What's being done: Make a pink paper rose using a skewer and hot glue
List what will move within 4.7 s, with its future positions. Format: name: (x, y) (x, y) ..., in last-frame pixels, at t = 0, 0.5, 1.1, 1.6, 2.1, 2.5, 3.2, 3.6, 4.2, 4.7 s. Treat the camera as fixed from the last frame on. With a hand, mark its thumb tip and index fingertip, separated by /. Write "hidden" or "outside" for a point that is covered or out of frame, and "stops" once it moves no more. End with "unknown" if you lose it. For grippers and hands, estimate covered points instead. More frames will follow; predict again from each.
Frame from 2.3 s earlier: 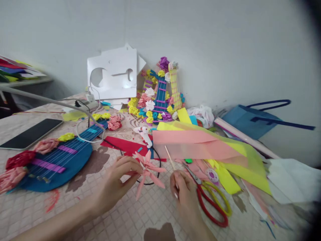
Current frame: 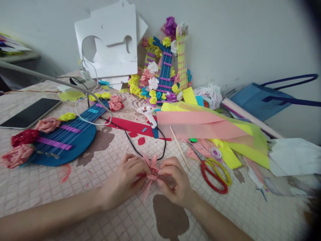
pink paper flower: (152, 174) (150, 179) (146, 183) stops
left hand: (146, 176)/(150, 179) (143, 184)/(150, 182) (122, 139)/(122, 140) (119, 126)/(118, 128) (124, 116)/(123, 114) (123, 102)/(121, 100) (139, 129)/(140, 126) (135, 122)/(136, 124) (143, 128)/(142, 127) (139, 124)/(138, 119)
right hand: (162, 181)/(161, 177) (158, 185)/(156, 180) (166, 173)/(163, 168) (166, 172)/(161, 171) (166, 172)/(162, 171) (166, 172)/(162, 171) (167, 169)/(163, 169) (167, 167)/(164, 167) (168, 165)/(164, 165) (169, 159)/(166, 158)

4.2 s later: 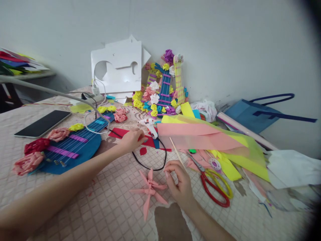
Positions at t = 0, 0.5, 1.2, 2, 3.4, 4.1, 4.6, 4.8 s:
white hot glue gun with black cord: (150, 127) (150, 127) (153, 122) (156, 132) (159, 132) (166, 131) stops
small blue paper scrap: hidden hidden hidden hidden (147, 133) (134, 127) (139, 135) (126, 119)
left hand: (145, 138)/(144, 137) (141, 134)/(141, 130) unknown
right hand: (169, 174)/(166, 174) (170, 168)/(167, 167) (152, 129)/(154, 131) (155, 141)/(156, 137) (158, 141)/(157, 139) (164, 139)/(164, 139) stops

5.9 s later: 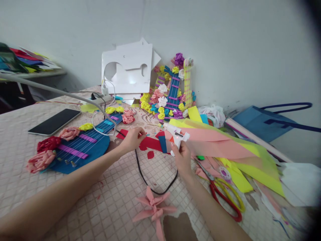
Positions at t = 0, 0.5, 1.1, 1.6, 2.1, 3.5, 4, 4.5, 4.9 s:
white hot glue gun with black cord: (177, 135) (175, 135) (163, 133) stops
small blue paper scrap: (141, 129) (143, 132) (144, 133) (147, 141) (150, 150) (152, 134) (153, 151) (152, 139) (153, 144)
left hand: (147, 135)/(147, 131) (144, 133)/(141, 131) (144, 132)/(141, 134) (147, 134)/(145, 134) (150, 148)/(149, 147) (152, 134)/(148, 139) (154, 152)/(151, 153) (154, 141)/(150, 144) (155, 145)/(151, 145)
right hand: (173, 143)/(172, 143) (173, 143)/(173, 142) (161, 140)/(163, 138) (166, 140)/(164, 138) (160, 141)/(157, 148) (153, 147)/(149, 150) (156, 147)/(158, 155) (161, 140)/(155, 146) (152, 148)/(154, 146)

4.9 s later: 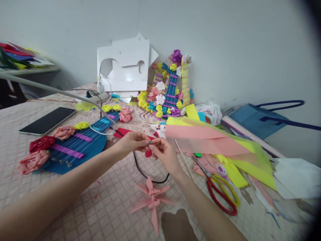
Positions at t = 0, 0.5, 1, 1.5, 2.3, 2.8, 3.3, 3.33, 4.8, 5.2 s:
left hand: (152, 144)/(149, 143) (154, 143)/(149, 143) (152, 139)/(147, 145) (152, 145)/(152, 148) (143, 114)/(140, 110) (135, 132)/(136, 133) (146, 157)/(144, 156) (146, 161)/(145, 160) (143, 165)/(146, 166) (145, 164)/(146, 167)
right hand: (150, 147)/(151, 145) (154, 145)/(153, 149) (156, 143)/(157, 150) (153, 143)/(152, 153) (176, 138)/(174, 136) (168, 142)/(169, 139) (174, 156)/(170, 158) (174, 160)/(171, 161) (157, 136)/(158, 134) (177, 149)/(175, 148)

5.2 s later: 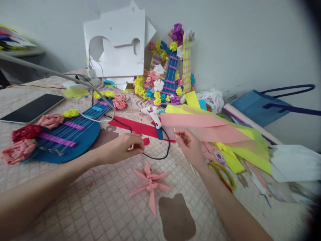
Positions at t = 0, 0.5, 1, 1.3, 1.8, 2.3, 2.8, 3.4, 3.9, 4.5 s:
pink paper flower: (150, 183) (152, 180) (151, 181) (150, 181) (153, 181) (152, 184) (151, 183) (155, 172) (160, 170) (160, 172)
wooden skewer: (185, 151) (185, 151) (185, 151) (185, 151) (185, 151) (185, 151) (181, 144) (166, 163) (170, 160) (175, 157)
left hand: (142, 152)/(142, 155) (141, 171)/(145, 175) (146, 179)/(142, 183) (146, 190)/(147, 187) (148, 187)/(145, 189) (144, 164)/(139, 170) (141, 171)/(146, 172) (144, 168)/(143, 171) (151, 173)/(146, 178) (151, 168)/(151, 170)
right hand: (176, 137)/(173, 136) (166, 175)/(162, 176) (161, 181)/(153, 182) (159, 181)/(153, 182) (166, 175)/(163, 179) (206, 144)/(204, 149) (183, 150)/(184, 146) (171, 171)/(169, 173) (172, 162)/(167, 165) (177, 162)/(175, 165)

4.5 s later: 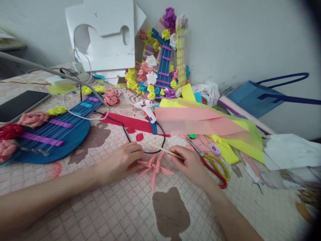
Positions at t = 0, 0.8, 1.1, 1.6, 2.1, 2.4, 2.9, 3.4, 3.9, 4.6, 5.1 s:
pink paper flower: (154, 167) (154, 174) (154, 174) (154, 174) (154, 174) (154, 174) (152, 157) (151, 159) stops
wooden skewer: (168, 151) (168, 147) (167, 144) (166, 142) (170, 142) (176, 139) (163, 151) (159, 160) (156, 176) (154, 177) (154, 177)
left hand: (144, 163)/(144, 165) (146, 177)/(143, 174) (138, 150)/(139, 152) (142, 145)/(142, 148) (144, 145)/(146, 144) (144, 173)/(145, 172) (140, 162)/(139, 167) (140, 162)/(137, 165) (131, 168)/(143, 169) (144, 175)/(147, 181) (146, 175)/(142, 181)
right hand: (171, 156)/(169, 159) (163, 146)/(159, 146) (163, 146)/(159, 146) (162, 143)/(162, 145) (172, 145)/(167, 145) (177, 148)/(173, 150) (167, 156)/(166, 160) (167, 165)/(158, 158) (164, 177)/(155, 175) (158, 179)/(152, 177) (157, 179)/(151, 177)

